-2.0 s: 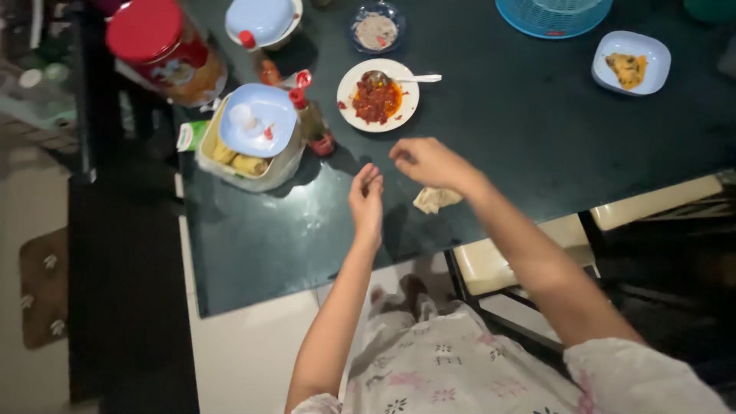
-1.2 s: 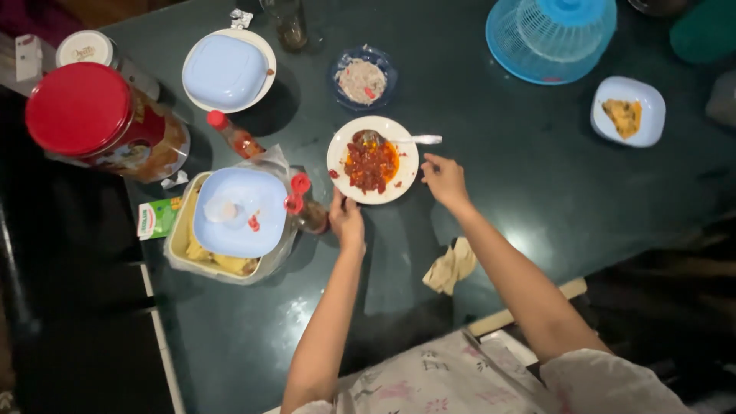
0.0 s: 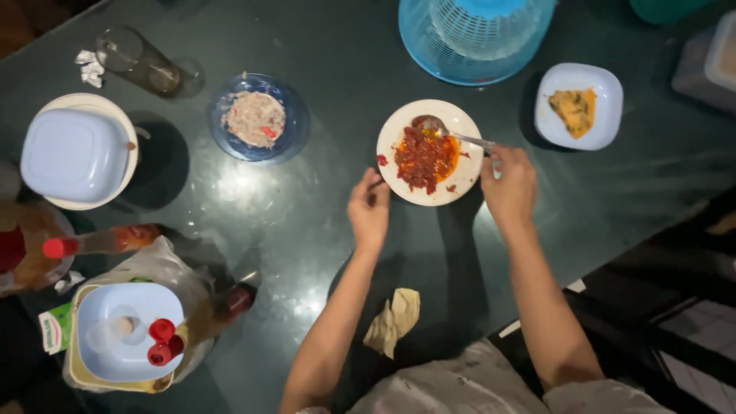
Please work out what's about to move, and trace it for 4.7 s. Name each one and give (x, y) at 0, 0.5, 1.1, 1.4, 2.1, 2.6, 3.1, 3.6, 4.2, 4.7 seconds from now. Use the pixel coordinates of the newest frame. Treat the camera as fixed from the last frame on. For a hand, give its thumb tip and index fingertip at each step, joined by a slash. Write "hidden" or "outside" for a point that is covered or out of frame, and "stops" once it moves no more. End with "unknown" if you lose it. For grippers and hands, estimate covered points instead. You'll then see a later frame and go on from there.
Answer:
blue glass bowl of grated food: (258, 117) (255, 122) (314, 91) (363, 76) (380, 68) stops
pale yellow wiping cloth: (393, 322) (393, 322) (393, 322) (393, 322) (393, 322) (397, 309) (406, 316) (416, 312) (413, 294) (412, 286)
left hand: (384, 186)/(371, 169) (260, 165)/(240, 161) (312, 135)/(294, 127) (355, 119)/(338, 107) (366, 231)/(362, 213) (393, 336)/(390, 317) (403, 324)/(401, 318) (391, 283)/(395, 277) (418, 332)/(411, 306) (413, 318)/(409, 289)
right hand: (487, 159)/(491, 147) (343, 144)/(335, 135) (368, 112)/(361, 95) (399, 117)/(395, 98) (406, 276)/(392, 263) (421, 321)/(408, 308) (450, 319)/(440, 303) (440, 305)/(433, 293) (429, 334)/(418, 304) (423, 331)/(413, 292)

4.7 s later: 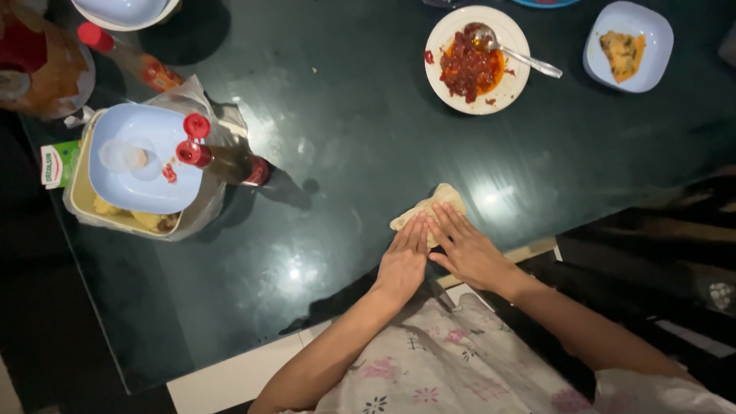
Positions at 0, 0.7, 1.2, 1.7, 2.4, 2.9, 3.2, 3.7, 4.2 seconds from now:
pale yellow wiping cloth: (429, 213) (395, 94) outside outside outside outside outside outside (330, 20)
left hand: (420, 252)/(422, 221) (392, 139)/(389, 104) (366, 22)/outside outside outside outside outside outside (339, 53)/(327, 35)
right hand: (431, 257)/(429, 217) (399, 136)/(393, 101) (371, 33)/outside outside outside outside outside outside (340, 60)/(333, 35)

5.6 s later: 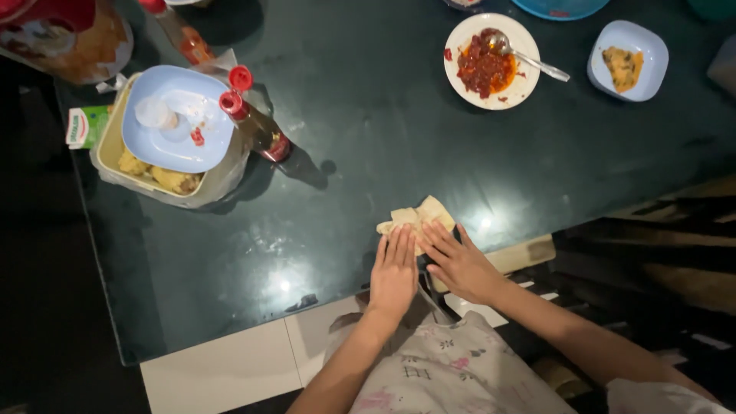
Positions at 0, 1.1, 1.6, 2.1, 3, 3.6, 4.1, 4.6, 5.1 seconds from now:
pale yellow wiping cloth: (417, 221) (415, 243) (398, 193) (388, 154) (343, 11) outside outside outside outside
left hand: (414, 259)/(409, 232) (415, 278)/(406, 250) (397, 227)/(391, 196) (390, 188)/(384, 159) (351, 39)/(340, 17) outside outside outside outside
right hand: (430, 269)/(419, 236) (420, 286)/(413, 249) (402, 230)/(398, 195) (392, 189)/(387, 157) (349, 25)/(342, 11) outside outside outside outside

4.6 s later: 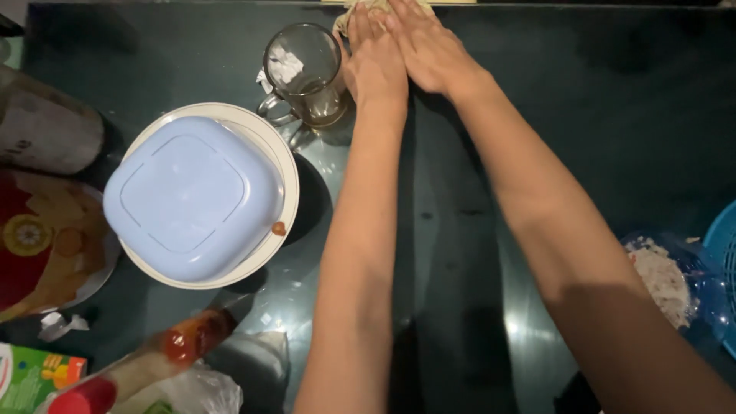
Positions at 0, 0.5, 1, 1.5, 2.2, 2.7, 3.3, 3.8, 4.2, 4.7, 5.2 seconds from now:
pale yellow wiping cloth: (384, 14) (382, 39) (385, 116) (386, 218) (409, 394) outside outside outside outside (410, 335) (403, 202)
left hand: (391, 28)/(376, 14) (379, 69)/(368, 46) (381, 144)/(368, 120) (381, 242)/(372, 213) (393, 411)/(391, 376) outside outside outside outside (411, 351)/(403, 316) (410, 221)/(396, 194)
right hand: (393, 25)/(389, 1) (384, 65)/(374, 42) (385, 150)/(372, 123) (384, 260)/(375, 225) outside outside outside outside outside (415, 386)/(408, 341) (416, 232)/(398, 202)

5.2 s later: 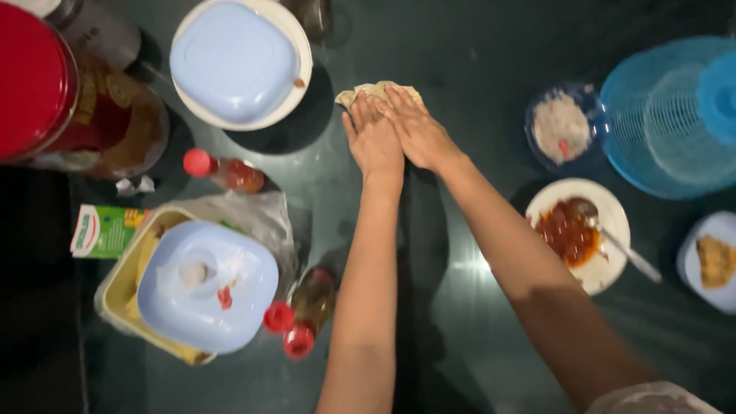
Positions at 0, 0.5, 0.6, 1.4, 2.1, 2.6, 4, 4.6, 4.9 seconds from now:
pale yellow wiping cloth: (379, 98) (365, 6) outside outside (355, 103) (377, 209) (369, 402) stops
dark sauce bottle with red flip cap: (311, 308) (311, 308) (311, 308) (311, 308) (311, 308) (311, 308) (311, 308) (382, 243) (438, 200)
left hand: (387, 117)/(373, 97) (369, 26)/(356, 16) (365, 11)/(351, 2) (354, 1)/outside (358, 132)/(341, 110) (378, 235)/(365, 211) (302, 338)/(292, 309) (378, 245)/(383, 214) (438, 204)/(455, 180)
right hand: (392, 114)/(375, 96) (373, 21)/(362, 7) (370, 6)/outside (362, 5)/outside (364, 131)/(347, 111) (380, 239)/(371, 215) (331, 321)/(349, 277) (371, 253)/(384, 200) (418, 207)/(434, 173)

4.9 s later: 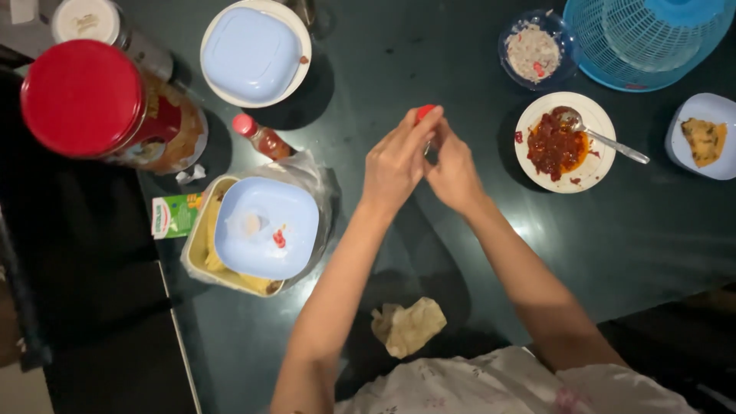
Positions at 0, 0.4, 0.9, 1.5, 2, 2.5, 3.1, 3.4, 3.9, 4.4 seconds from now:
dark sauce bottle with red flip cap: (427, 131) (456, 112) (439, 121) stops
small red chili sauce bottle: (263, 138) (263, 138) (250, 139) (410, 66) (424, 45) stops
clear glass mug: (301, 10) (301, 10) (301, 10) (301, 10) (301, 10) outside (433, 4) (420, 2) stops
left hand: (428, 136)/(435, 108) (451, 119)/(458, 76) (261, 127)/(230, 104) (413, 64)/(411, 32) (417, 30)/(396, 19) (319, 4)/outside (438, 22)/outside outside (306, 87)/(304, 60) (321, 91)/(320, 83)
right hand: (414, 148)/(421, 115) (433, 131)/(458, 94) (382, 135)/(374, 117) (426, 71)/(418, 43) (377, 5)/outside (332, 10)/outside (439, 34)/(436, 7) (452, 16)/outside (349, 50)/(335, 4) (345, 114)/(328, 82)

